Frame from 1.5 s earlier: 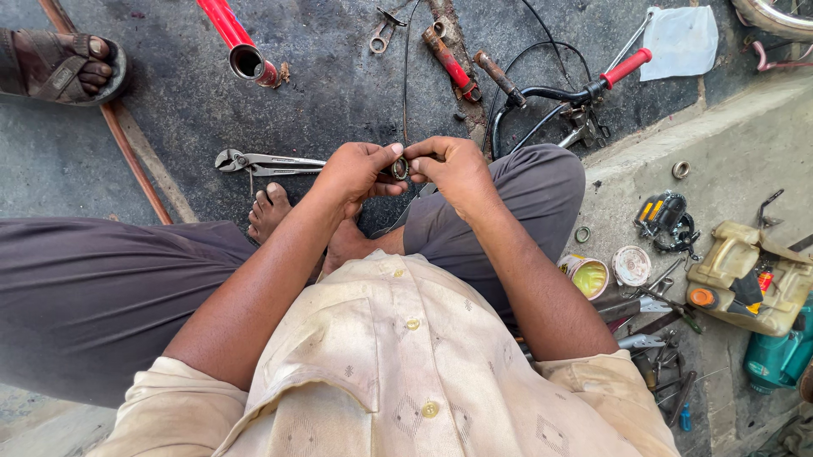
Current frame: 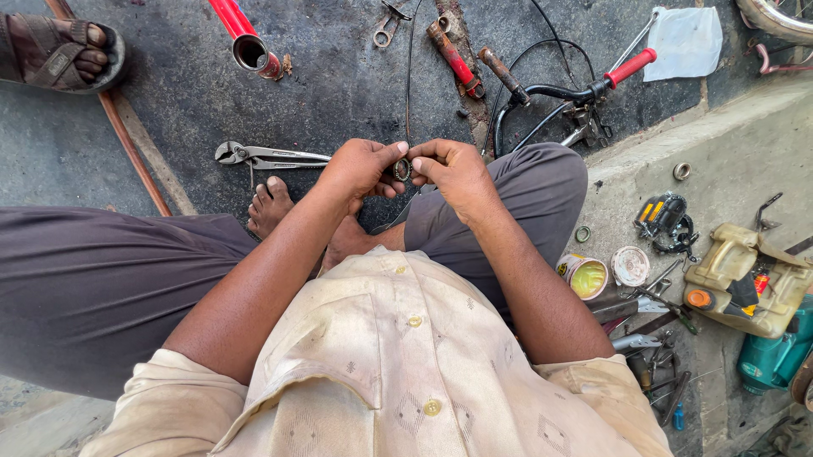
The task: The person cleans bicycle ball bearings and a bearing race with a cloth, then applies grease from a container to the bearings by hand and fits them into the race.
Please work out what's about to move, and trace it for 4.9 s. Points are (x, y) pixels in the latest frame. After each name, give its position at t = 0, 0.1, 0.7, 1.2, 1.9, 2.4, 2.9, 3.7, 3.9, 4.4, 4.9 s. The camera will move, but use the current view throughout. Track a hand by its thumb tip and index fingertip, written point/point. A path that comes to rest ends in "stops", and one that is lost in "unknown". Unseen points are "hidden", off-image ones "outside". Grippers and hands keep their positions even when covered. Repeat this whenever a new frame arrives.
greasy caged ball bearing ring: (401, 169) (403, 169) (405, 171) (405, 174) (404, 170) (405, 170) (415, 160) (408, 168) (407, 168) (407, 167) (408, 158)
left hand: (403, 145)/(405, 167) (403, 145)/(405, 167) (406, 146)/(406, 168) (407, 145)/(408, 169) (405, 144)/(406, 168) (407, 144)/(408, 166) (403, 140)/(412, 157) (406, 147)/(408, 166) (406, 147)/(407, 166) (405, 144)/(408, 163) (396, 129)/(406, 152)
right hand: (416, 162)/(409, 155) (417, 162)/(409, 155) (420, 165)/(415, 158) (423, 166)/(418, 160) (421, 162)/(418, 153) (422, 162)/(419, 153) (436, 153)/(429, 147) (424, 165)/(416, 152) (421, 163)/(417, 153) (422, 161)/(418, 153) (432, 153)/(425, 146)

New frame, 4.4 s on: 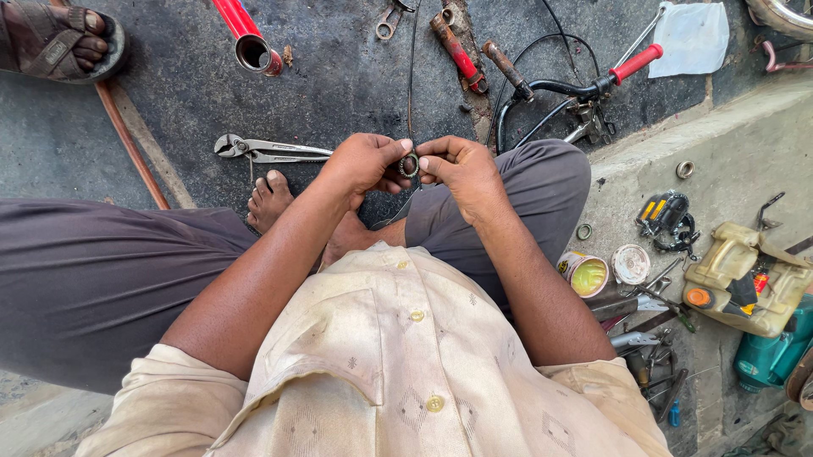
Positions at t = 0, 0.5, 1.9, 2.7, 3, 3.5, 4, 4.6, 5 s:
greasy caged ball bearing ring: (409, 165) (410, 155) (418, 151) (412, 150) (411, 154) (408, 156) (408, 159) (399, 153) (381, 169)
left hand: (407, 141)/(410, 161) (398, 127)/(408, 150) (409, 139)/(414, 153) (402, 134)/(409, 147) (403, 136)/(409, 151) (404, 139)/(408, 154) (404, 139)/(408, 157) (395, 130)/(404, 146) (370, 148)/(379, 164)
right hand: (424, 159)/(420, 151) (435, 150)/(427, 144) (488, 116)/(460, 129) (438, 167)/(439, 163) (430, 145)/(422, 135) (428, 150)/(416, 133) (423, 150)/(416, 135) (420, 146)/(414, 132) (371, 129)/(369, 129)

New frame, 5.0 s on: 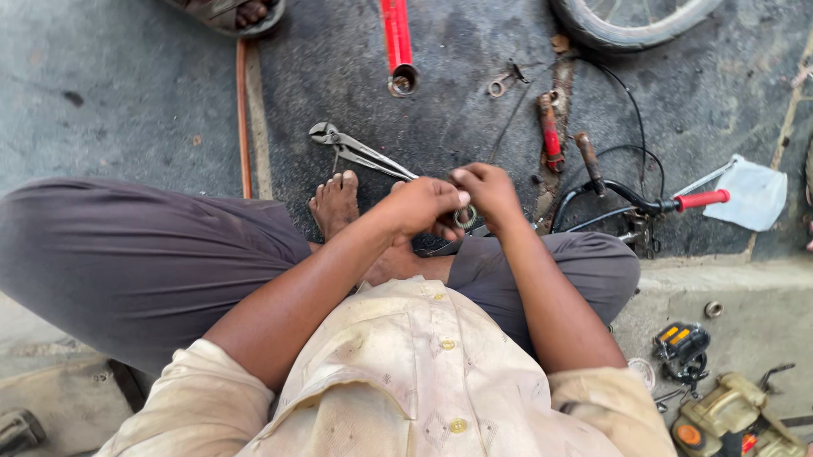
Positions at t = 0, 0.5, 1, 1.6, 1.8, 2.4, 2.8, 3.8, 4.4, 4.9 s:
greasy caged ball bearing ring: (465, 216) (453, 193) (455, 185) (458, 189) (457, 188) (467, 191) (464, 192) (469, 196) stops
left hand: (463, 195)/(464, 211) (452, 173)/(455, 189) (454, 167)/(458, 187) (456, 170)/(461, 188) (455, 171)/(460, 190) (460, 169)/(464, 186) (460, 171)/(463, 187) (466, 174)/(468, 191) stops
right hand: (458, 173)/(455, 171) (410, 124)/(413, 118) (385, 133)/(389, 128) (380, 142)/(379, 137) (400, 141)/(406, 137) (485, 182)/(482, 174) (484, 188)/(479, 180) (488, 183)/(481, 184) (476, 182)/(475, 185) (464, 193)/(471, 186)

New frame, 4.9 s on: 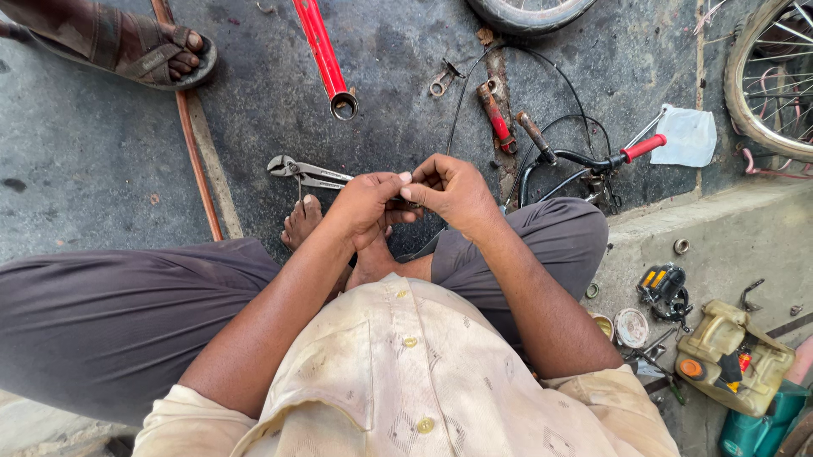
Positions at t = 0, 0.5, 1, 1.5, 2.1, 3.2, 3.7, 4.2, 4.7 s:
greasy caged ball bearing ring: (412, 197) (413, 188) (411, 188) (411, 190) (410, 191) (426, 201) (612, 259) hidden hidden
left hand: (406, 173)/(417, 188) (400, 169)/(412, 183) (398, 168)/(410, 182) (397, 169)/(409, 184) (398, 170)/(410, 185) (402, 181)/(410, 191) (442, 200)/(442, 213) (488, 225)/(486, 217) (507, 251)/(498, 251)
right hand: (406, 191)/(413, 183) (411, 195)/(410, 175) (415, 197)/(411, 172) (416, 198)/(411, 172) (426, 180)/(413, 177) (428, 217)/(434, 183) (581, 265)/(603, 256) (580, 274)/(595, 273) (594, 223)/(606, 222)

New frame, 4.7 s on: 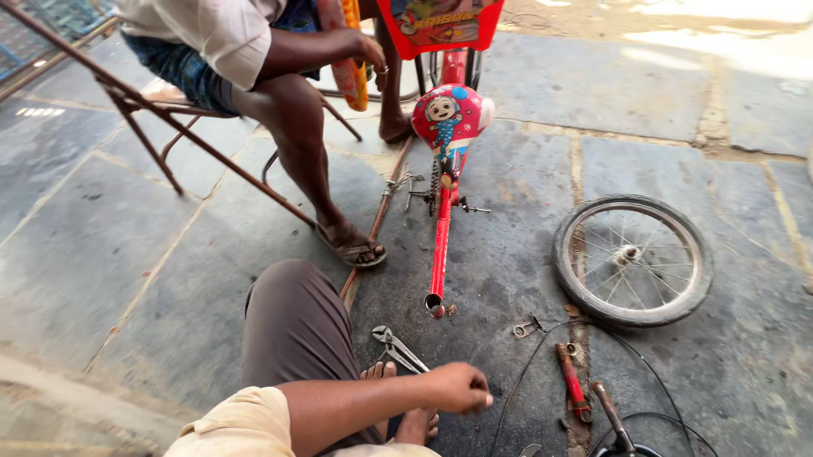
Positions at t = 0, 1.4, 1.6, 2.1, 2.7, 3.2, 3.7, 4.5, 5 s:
steel bearing race cup: (716, 415) (716, 415) (716, 415) (716, 415) (708, 446) (613, 425) (546, 374) (582, 383) (573, 382)
left hand: (489, 402)/(484, 404) (502, 396)/(495, 390) (503, 397)/(496, 393) (527, 394)/(521, 389) (555, 403)/(548, 403) (564, 356)/(590, 399) (540, 317)/(604, 365) (545, 319)/(601, 363) (546, 337)/(592, 369)
right hand: (599, 377)/(617, 377) outside outside outside (688, 448)/(712, 440) (603, 434)/(620, 408) (535, 393)/(546, 354) (595, 396)/(587, 370) (585, 391)/(587, 368)

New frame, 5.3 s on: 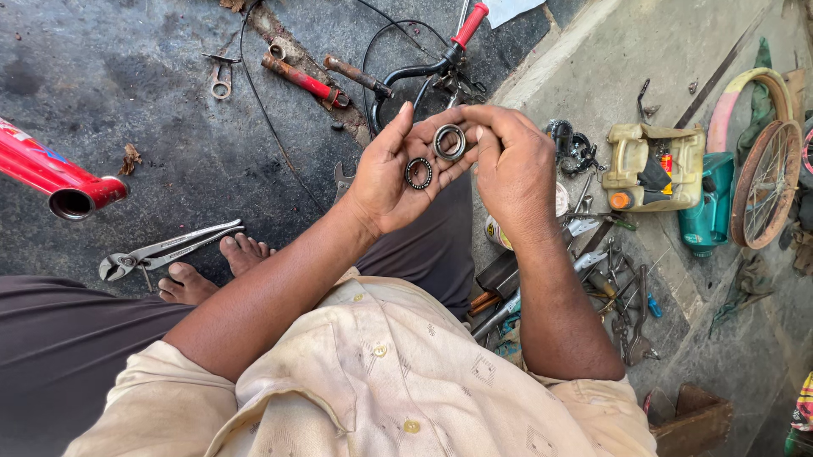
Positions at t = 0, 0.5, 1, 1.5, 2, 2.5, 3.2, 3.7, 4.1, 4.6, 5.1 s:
steel bearing race cup: (448, 141) (449, 145) (445, 133) (447, 133) (453, 156) (454, 163) (446, 151) (460, 165) (454, 170) (457, 159) (469, 197)
dark caged ball bearing ring: (418, 173) (419, 175) (413, 171) (415, 170) (419, 179) (421, 183) (412, 178) (417, 195) (419, 199) (429, 188) (433, 214)
teal and beige cloth rag: (509, 340) (509, 340) (509, 340) (509, 340) (509, 340) (509, 340) (509, 340) (509, 340) (509, 340) (532, 308) (566, 253)
left hand: (403, 101)/(467, 110) (404, 104)/(470, 116) (376, 91)/(466, 105) (377, 91)/(468, 107) (383, 95)/(477, 128) (379, 101)/(470, 141) (366, 101)/(461, 123) (439, 156)/(469, 155) (442, 165)/(457, 160) (446, 154)/(459, 145) (459, 184)/(476, 187)
right hand: (475, 130)/(465, 114) (464, 131)/(467, 128) (424, 160)/(427, 148) (428, 162)/(425, 140) (453, 155)/(441, 141) (450, 156)/(443, 144) (456, 168)/(466, 124) (458, 186)/(471, 148) (476, 205)/(499, 164) (523, 292)/(529, 284) (533, 230)/(538, 220)

